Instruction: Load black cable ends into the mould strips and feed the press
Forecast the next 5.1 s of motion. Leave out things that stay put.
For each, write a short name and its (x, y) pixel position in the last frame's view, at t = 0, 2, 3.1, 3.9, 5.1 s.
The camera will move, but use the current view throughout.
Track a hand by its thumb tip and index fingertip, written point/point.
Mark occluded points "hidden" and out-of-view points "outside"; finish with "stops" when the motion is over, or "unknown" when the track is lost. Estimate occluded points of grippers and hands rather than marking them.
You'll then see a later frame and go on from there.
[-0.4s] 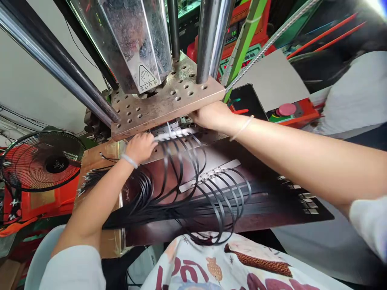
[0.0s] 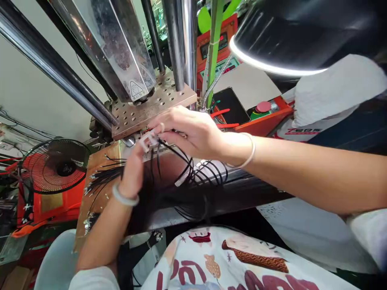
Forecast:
slotted metal mould strip: hidden (177, 141) (177, 141) (177, 141) (218, 147)
bunch of flat black cables: (166, 165) (142, 174) (142, 174) (142, 174) hidden
bunch of flat black cables: (206, 187) (162, 154) (166, 149) stops
left hand: (151, 150)/(162, 140) (148, 139)/(155, 127) (153, 268)/(160, 259) (143, 218)/(144, 206) (198, 193)/(190, 186)
right hand: (160, 131)/(157, 135) (169, 124)/(162, 123) (294, 179)/(285, 179) (244, 195)/(238, 197) (229, 138)/(223, 131)

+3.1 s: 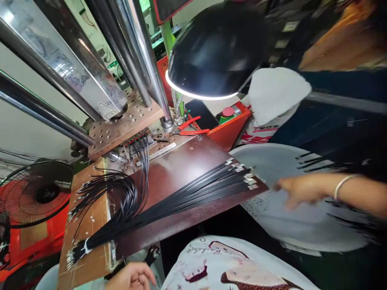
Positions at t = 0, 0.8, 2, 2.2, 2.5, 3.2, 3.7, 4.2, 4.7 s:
slotted metal mould strip: (158, 153) (158, 153) (186, 160) (200, 160) stops
bunch of flat black cables: hidden hidden (204, 185) (199, 175) (200, 174) (199, 177) (190, 183) (176, 199) (144, 177)
left hand: outside/(155, 286) (136, 239)/(138, 224) (184, 203)/(176, 198) (183, 199)/(175, 199) (192, 200)/(176, 199) (195, 196)/(183, 191) (193, 193)/(184, 191) (183, 178)/(192, 173) (159, 150)/(161, 149)
right hand: (262, 178)/(257, 178) (229, 198)/(225, 200) (203, 145)/(198, 139) (220, 141)/(216, 138) (219, 148)/(215, 147) (212, 164)/(207, 160) (195, 183)/(185, 175) (175, 165)/(172, 165) (175, 167)/(168, 154)

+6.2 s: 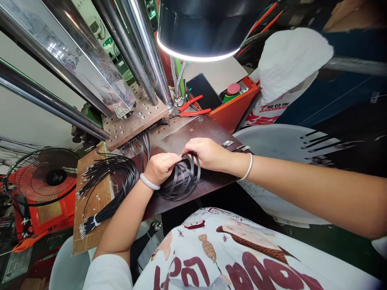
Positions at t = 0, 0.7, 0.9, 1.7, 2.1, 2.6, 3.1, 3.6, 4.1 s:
slotted metal mould strip: hidden (180, 157) (179, 159) (177, 161) (179, 158) (171, 163) (171, 163) (175, 161) (178, 159)
bunch of flat black cables: (183, 176) (183, 172) (185, 175) (185, 180) (187, 179) (185, 177) (172, 179) (172, 180) (179, 179)
left hand: (175, 163)/(183, 161) (159, 154)/(167, 151) (159, 155)/(168, 155) (170, 168)/(174, 157) (169, 174)/(174, 166) (161, 152)/(165, 148) (163, 148)/(165, 148) (157, 149)/(159, 153) (164, 160)/(166, 161)
right hand: (186, 155)/(184, 158) (195, 145)/(185, 147) (193, 147)/(185, 150) (190, 152)/(185, 156) (194, 143)/(188, 150) (190, 139)/(180, 141) (165, 145)/(161, 150) (161, 148)/(159, 155) (196, 141)/(193, 141)

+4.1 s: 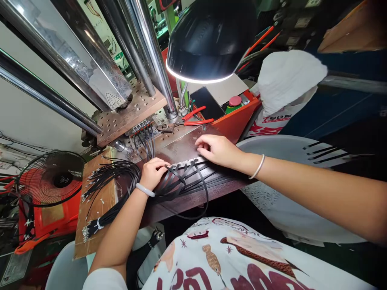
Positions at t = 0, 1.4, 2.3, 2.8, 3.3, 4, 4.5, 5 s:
slotted metal mould strip: (141, 126) (141, 126) (146, 132) (160, 148) stops
bunch of flat black cables: (146, 147) (146, 147) (156, 159) (150, 166) (144, 167) (118, 166) (121, 172) (121, 172)
bunch of flat black cables: (183, 184) (190, 180) stops
right hand: (201, 148)/(198, 148) (199, 156)/(193, 156) (153, 119)/(156, 120) (151, 136)/(152, 140) (231, 120)/(239, 129) (189, 130)/(183, 132) (190, 147)/(191, 148) (319, 201)/(262, 160)

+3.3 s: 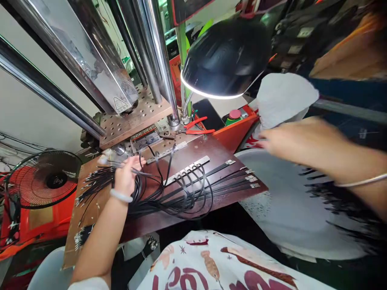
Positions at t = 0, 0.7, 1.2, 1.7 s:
bunch of flat black cables: (147, 173) (120, 170) (122, 176) (122, 176)
left hand: (134, 153)/(141, 158) (82, 165)/(97, 174) unknown
right hand: (237, 133)/(244, 143) (192, 139)/(187, 140) (195, 156)/(195, 157) (327, 221)/(267, 175)

